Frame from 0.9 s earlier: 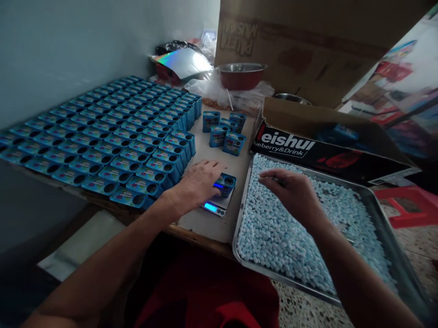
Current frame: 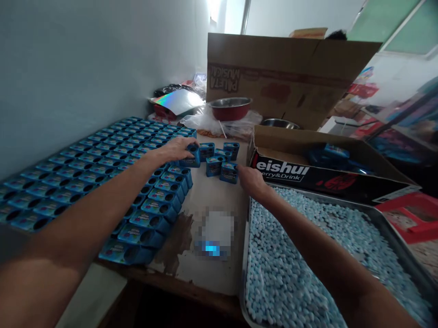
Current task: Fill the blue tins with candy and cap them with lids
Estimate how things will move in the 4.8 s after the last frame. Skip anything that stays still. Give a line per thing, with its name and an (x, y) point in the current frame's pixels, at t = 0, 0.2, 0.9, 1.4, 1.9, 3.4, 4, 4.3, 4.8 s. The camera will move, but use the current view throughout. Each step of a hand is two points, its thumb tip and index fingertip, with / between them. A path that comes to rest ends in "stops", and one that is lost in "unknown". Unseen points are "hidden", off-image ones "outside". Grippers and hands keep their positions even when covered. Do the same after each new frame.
blue candy tin: (191, 156) (187, 168) (181, 168) stops
blue candy tin: (229, 173) (230, 181) (222, 223) stops
handful of pale blue candies: hidden hidden hidden hidden hidden hidden (263, 222) (238, 216) hidden
left hand: (192, 155)/(199, 146) (188, 167)/(197, 162) (184, 227)/(196, 212) (196, 225)/(202, 213) (199, 229)/(206, 213) (201, 225)/(203, 208) (205, 222)/(205, 204) (200, 222)/(200, 204) (198, 218)/(200, 205)
right hand: (241, 173)/(237, 171) (239, 181)/(237, 180) (279, 220)/(282, 226) (258, 228)/(255, 221) (238, 218)/(233, 218) (273, 256)/(265, 251) (258, 228)/(258, 227) (240, 218)/(232, 220) (238, 210)/(233, 207)

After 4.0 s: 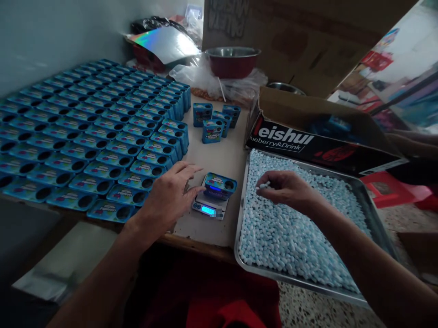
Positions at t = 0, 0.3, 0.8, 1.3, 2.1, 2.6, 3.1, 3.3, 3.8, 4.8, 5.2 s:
blue candy tin: (220, 187) (220, 187) (220, 187) (220, 187) (220, 187) (220, 187) (220, 187) (220, 187) (225, 187) (180, 120) (180, 122)
blue candy tin: (213, 131) (213, 131) (213, 131) (213, 131) (213, 131) (213, 131) (213, 131) (213, 131) (213, 131) (215, 168) (219, 184)
handful of pale blue candies: (264, 186) (239, 179) hidden hidden hidden hidden hidden hidden hidden hidden hidden
left hand: (203, 184)/(204, 167) (198, 184)/(199, 166) (196, 181)/(198, 168) (212, 177)/(212, 172) (210, 168)/(210, 168) (237, 165)/(243, 149) (208, 183)/(214, 167) (202, 179)/(210, 166) (218, 183)/(225, 182) (190, 122)/(190, 120) (178, 138)/(186, 117)
right hand: (258, 192)/(257, 191) (241, 182)/(232, 184) (240, 173)/(235, 170) (244, 180)/(243, 180) (244, 180)/(243, 181) (282, 205)/(281, 206) (261, 221)/(254, 218) (269, 217)/(260, 217) (260, 205)/(257, 201) (224, 164)/(227, 169) (254, 191)/(253, 185)

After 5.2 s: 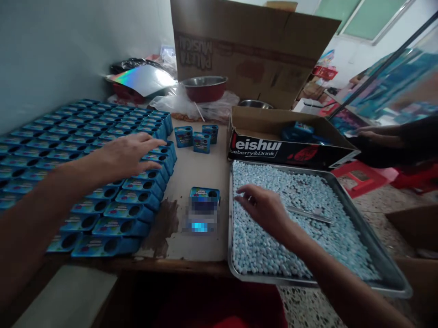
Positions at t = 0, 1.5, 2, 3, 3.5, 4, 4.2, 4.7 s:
handful of pale blue candies: hidden (259, 201) (227, 188) hidden hidden hidden hidden hidden
left hand: (161, 163)/(166, 144) (178, 209)/(186, 197) (185, 202)/(190, 189) (181, 203)/(185, 189) (183, 199)/(186, 179) (181, 200)/(187, 183) (181, 199)/(186, 183) (186, 202)/(192, 187)
right hand: (236, 200)/(235, 195) (252, 204)/(255, 207) (221, 198)/(219, 196) (250, 191)/(248, 185) (217, 189)/(214, 187) (215, 187)/(206, 192) (235, 186)/(232, 187) (258, 217)/(256, 220)

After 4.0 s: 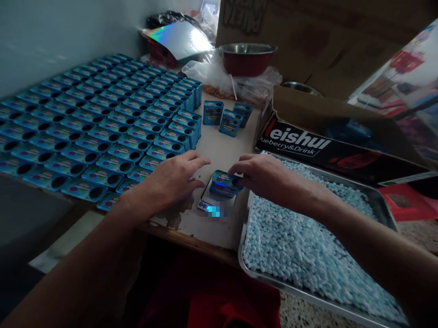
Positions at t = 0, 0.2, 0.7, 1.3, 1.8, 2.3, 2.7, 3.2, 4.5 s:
handful of pale blue candies: hidden hidden hidden hidden hidden (281, 202) (255, 175) (243, 176) hidden
left hand: (202, 179)/(211, 163) (203, 178)/(210, 163) (209, 183)/(216, 169) (200, 181)/(207, 166) (200, 181)/(207, 168) (207, 186)/(212, 172) (207, 180)/(212, 167) (200, 178)/(206, 164) (213, 156)/(212, 157)
right hand: (243, 175)/(232, 178) (263, 178)/(258, 179) (279, 217)/(276, 220) (246, 181)/(232, 181) (260, 204)/(257, 193) (275, 207)/(274, 206) (251, 184)/(247, 182) (239, 182)/(238, 179) (245, 179)/(246, 182)

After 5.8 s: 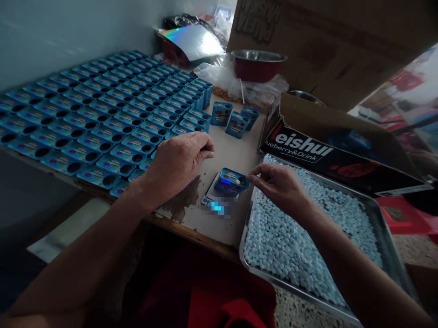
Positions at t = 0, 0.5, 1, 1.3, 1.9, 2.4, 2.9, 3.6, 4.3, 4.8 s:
blue candy tin: (232, 183) (232, 183) (232, 183) (236, 184) (236, 154) (201, 113) hidden hidden hidden hidden
blue candy tin: (221, 114) (221, 114) (221, 114) (221, 114) (221, 114) (221, 114) (226, 98) (232, 184) stops
left hand: (213, 152)/(212, 156) (220, 161)/(218, 162) (247, 175)/(246, 174) (245, 177)/(245, 177) (243, 155)/(251, 145) (213, 111)/(214, 112) (235, 94)/(230, 92) (230, 184)/(241, 176) (226, 185)/(232, 171) (216, 184)/(221, 156)
right hand: (248, 178)/(250, 183) (242, 180)/(241, 182) (269, 192)/(264, 190) (283, 201)/(278, 196) (288, 201)/(282, 201) (290, 197)/(284, 202) (294, 204)/(290, 206) (272, 164)/(267, 156) (283, 195)/(280, 196) (284, 195)/(285, 197)

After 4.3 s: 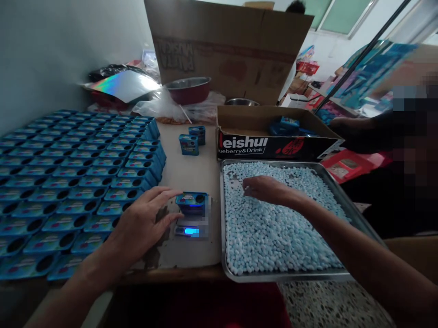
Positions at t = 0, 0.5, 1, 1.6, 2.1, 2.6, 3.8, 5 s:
blue candy tin: (192, 203) (192, 203) (192, 203) (192, 203) (192, 203) (192, 203) (192, 203) (221, 200)
handful of pale blue candies: hidden (246, 191) (206, 186) hidden hidden hidden hidden hidden
left hand: (179, 211)/(182, 194) (170, 214)/(167, 185) (167, 218)/(165, 195) (165, 215)/(166, 197) (188, 197)/(186, 194) (190, 194)/(189, 191) (173, 203)/(172, 188) (213, 199)/(221, 191)
right hand: (245, 194)/(245, 194) (240, 195)/(245, 195) (204, 197)/(199, 198) (198, 195)/(194, 192) (222, 191)/(223, 192) (210, 194)/(212, 197) (244, 215)/(236, 209) (232, 194)/(226, 197)

